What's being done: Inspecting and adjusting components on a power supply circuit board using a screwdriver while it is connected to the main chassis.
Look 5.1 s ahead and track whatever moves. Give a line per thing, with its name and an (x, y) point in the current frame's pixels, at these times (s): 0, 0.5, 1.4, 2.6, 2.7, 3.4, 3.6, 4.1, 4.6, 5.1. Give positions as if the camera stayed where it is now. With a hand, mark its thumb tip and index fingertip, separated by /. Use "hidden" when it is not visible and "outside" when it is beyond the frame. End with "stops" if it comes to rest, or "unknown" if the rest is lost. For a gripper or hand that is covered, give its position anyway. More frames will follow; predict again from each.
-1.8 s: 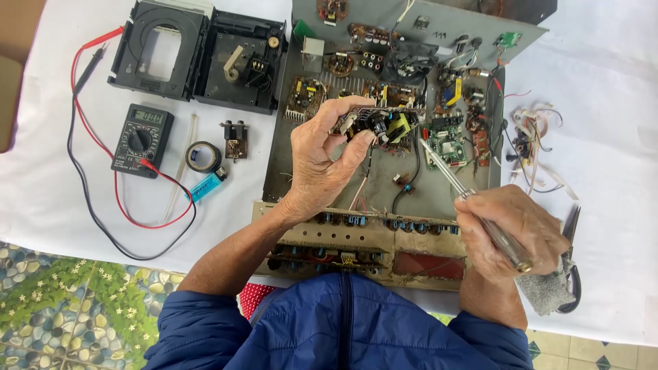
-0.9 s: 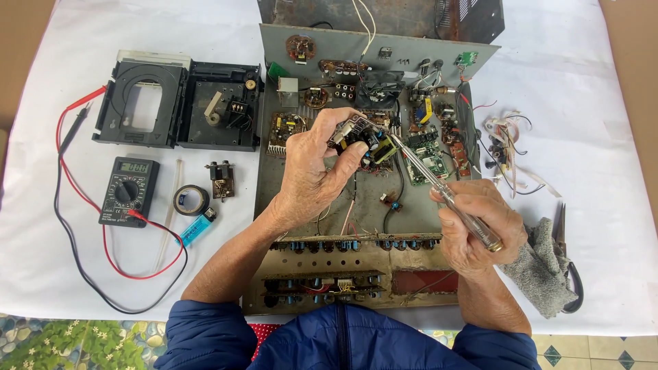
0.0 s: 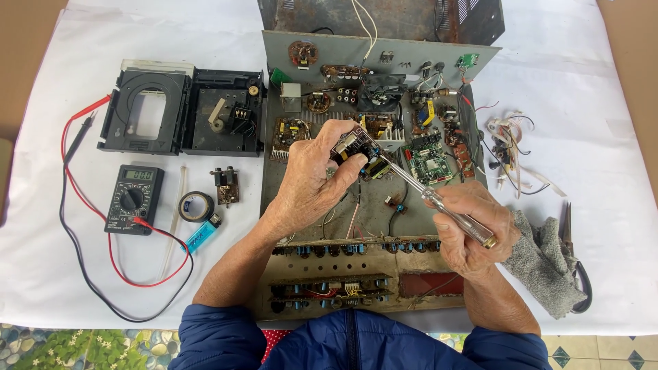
small power supply circuit board: (360, 152) (360, 154) (353, 147) (355, 143) (355, 143) (354, 139) (355, 140) (356, 141) (353, 134) (359, 138)
clear-handled tester screwdriver: (437, 199) (437, 198) (414, 193) (406, 190) (410, 191) (411, 180) (411, 183) (411, 186) (414, 190) (395, 188)
left hand: (361, 156)/(362, 130) (361, 159)/(362, 132) (355, 148)/(360, 120) (350, 148)/(359, 127) (350, 149)/(359, 127) (348, 150)/(356, 127) (349, 149)/(355, 125) (352, 148)/(360, 122) (348, 141)/(351, 116) (356, 147)/(356, 122)
right hand: (433, 210)/(451, 202) (432, 204)/(449, 198) (412, 198)/(427, 199) (406, 200)/(420, 188) (410, 199)/(426, 187) (411, 187)/(428, 171) (412, 190)/(427, 185) (415, 193)/(427, 182) (421, 201)/(432, 189) (399, 204)/(402, 191)

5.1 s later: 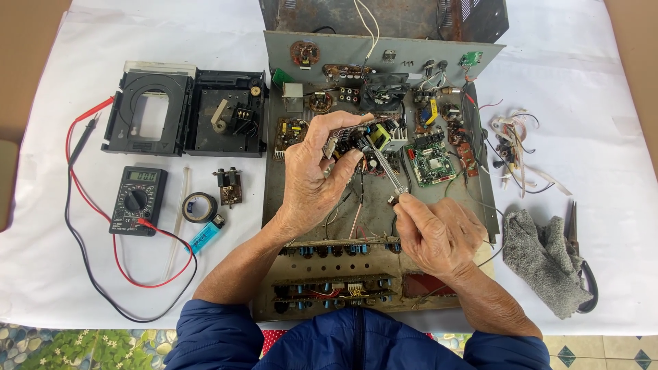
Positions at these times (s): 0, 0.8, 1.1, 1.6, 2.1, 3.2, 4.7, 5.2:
small power supply circuit board: (362, 138) (365, 146) (364, 147) (353, 134) (367, 139) (366, 146) (367, 169) (377, 171)
clear-handled tester screwdriver: (398, 188) (401, 190) (401, 190) (404, 187) (422, 198) (415, 201) (430, 211) (433, 220)
left hand: (358, 147)/(359, 122) (358, 153)/(372, 129) (357, 154)/(370, 128) (347, 140)/(354, 116) (353, 151)/(366, 138) (356, 151)/(370, 133) (352, 171)/(373, 161) (361, 178)/(383, 165)
right hand: (402, 204)/(406, 191) (407, 205)/(412, 192) (405, 208)/(411, 195) (411, 198)/(415, 187) (428, 208)/(436, 198) (421, 211)/(430, 194) (435, 221)/(448, 207) (435, 229)/(451, 223)

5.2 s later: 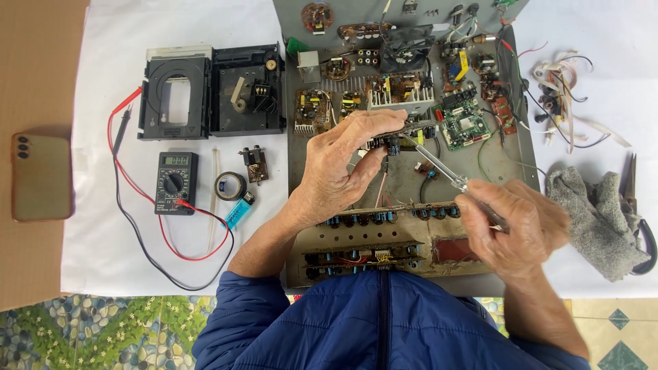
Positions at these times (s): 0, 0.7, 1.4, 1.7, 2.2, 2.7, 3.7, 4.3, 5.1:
small power supply circuit board: (393, 134) (406, 131) (403, 138) (402, 139) (404, 139) (410, 137) (408, 146) (406, 142) (414, 158)
clear-handled tester screwdriver: (458, 182) (432, 201) (439, 203) (449, 206) (449, 205) (456, 201) (462, 195) (465, 202) (468, 206)
left hand: (377, 142)/(398, 126) (388, 142)/(408, 126) (392, 149)/(403, 126) (395, 155)/(402, 130) (402, 157)/(405, 127) (404, 149)/(405, 118) (407, 182)/(417, 120) (406, 170)/(407, 117) (413, 192)/(427, 133)
right hand: (460, 192)/(477, 183) (438, 219)/(452, 207) (440, 219)/(456, 208) (451, 222)/(467, 212) (453, 222)/(467, 213) (460, 216)/(471, 205) (464, 214)/(481, 200) (467, 218)/(488, 207) (478, 216)/(485, 204)

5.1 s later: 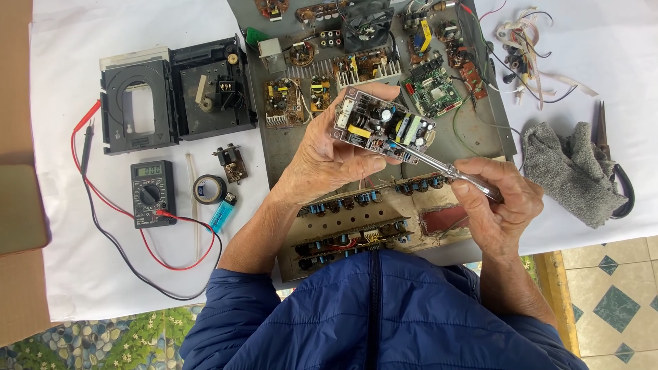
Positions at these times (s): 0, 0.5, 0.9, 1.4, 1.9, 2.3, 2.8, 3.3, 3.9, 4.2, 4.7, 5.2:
small power supply circuit board: (382, 126) (377, 125) (369, 130) (357, 122) (359, 125) (355, 124) (354, 120) (355, 128) (356, 130) (354, 130) (348, 124) (314, 98)
clear-handled tester screwdriver: (447, 171) (444, 166) (431, 162) (443, 153) (438, 156) (451, 161) (458, 161) (458, 165) (469, 167) (469, 168) (511, 164) (486, 172)
left hand: (387, 161)/(392, 99) (387, 168)/(389, 97) (387, 170)/(385, 105) (376, 166)/(376, 93) (380, 170)/(379, 98) (376, 165)/(372, 91) (374, 163)/(374, 92) (373, 169)/(379, 99) (373, 171)/(377, 100) (371, 173)/(375, 99) (366, 166)/(366, 92) (339, 129)/(329, 67)
right hand: (458, 179)/(464, 166) (455, 176)/(457, 160) (452, 172)/(452, 155) (481, 163)/(470, 152) (477, 166)/(470, 154) (494, 175)/(484, 161) (502, 177)/(491, 163) (502, 176)/(490, 162) (515, 173)/(505, 163) (517, 173)/(506, 164) (556, 175)/(553, 158) (495, 198)/(501, 201)

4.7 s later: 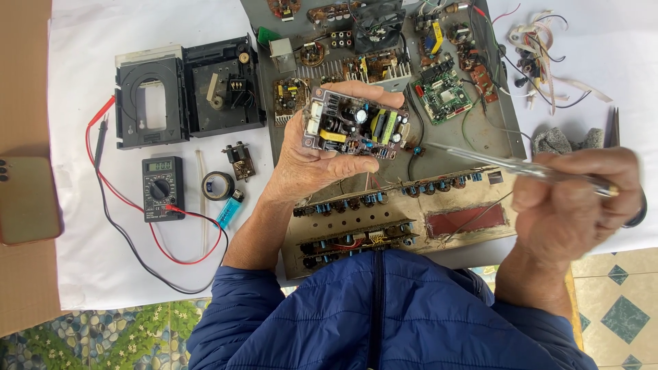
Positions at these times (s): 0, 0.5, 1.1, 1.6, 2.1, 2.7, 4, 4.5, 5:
small power supply circuit board: (356, 125) (323, 98) (331, 98) (329, 93) (331, 96) (335, 99) (363, 124) (356, 124) (357, 120)
clear-handled tester screwdriver: (519, 168) (494, 175) (505, 127) (501, 117) (481, 114) (467, 121) (490, 144) (584, 130) (549, 132)
left hand: (374, 167)/(375, 94) (347, 130)/(338, 69) (352, 124)/(345, 63) (348, 122)/(348, 60) (352, 119)/(355, 70) (356, 119)/(363, 81) (382, 151)/(388, 106) (378, 145)/(380, 98) (382, 145)/(375, 93)
right hand: (566, 180)/(563, 162) (503, 202)/(509, 204) (504, 143)/(552, 129) (521, 127)/(542, 108) (491, 128)/(518, 104) (477, 133)/(506, 116) (501, 159)/(518, 133) (599, 133)/(622, 128) (547, 138)/(552, 128)

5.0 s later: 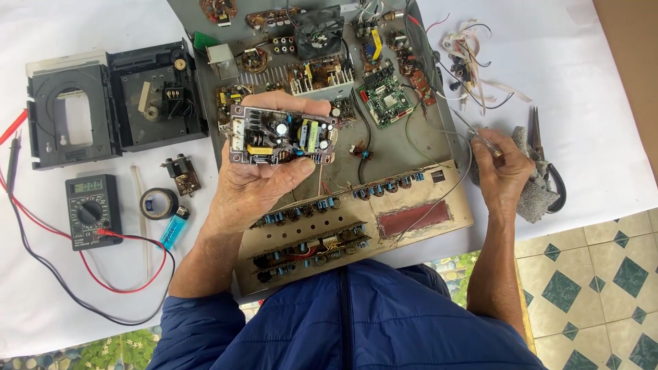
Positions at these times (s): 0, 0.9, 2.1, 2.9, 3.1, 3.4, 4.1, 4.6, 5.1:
small power supply circuit board: (283, 136) (278, 132) (282, 133) (280, 131) (273, 126) (277, 131) (279, 142) (274, 144) (278, 148)
flat grey-white cable with connector: (499, 85) hidden (550, 24) (483, 41) (456, 49) (397, 64) (370, 126) (356, 120) (358, 123)
left hand: (310, 160)/(298, 108) (305, 156)/(298, 105) (309, 157)/(308, 109) (304, 152)/(299, 105) (299, 149)/(290, 100) (303, 152)/(290, 103) (305, 154)/(290, 110) (303, 149)/(280, 109) (307, 152)/(286, 116)
right hand: (476, 141)/(480, 131) (498, 85)/(491, 83) (527, 16)/(524, 15) unknown

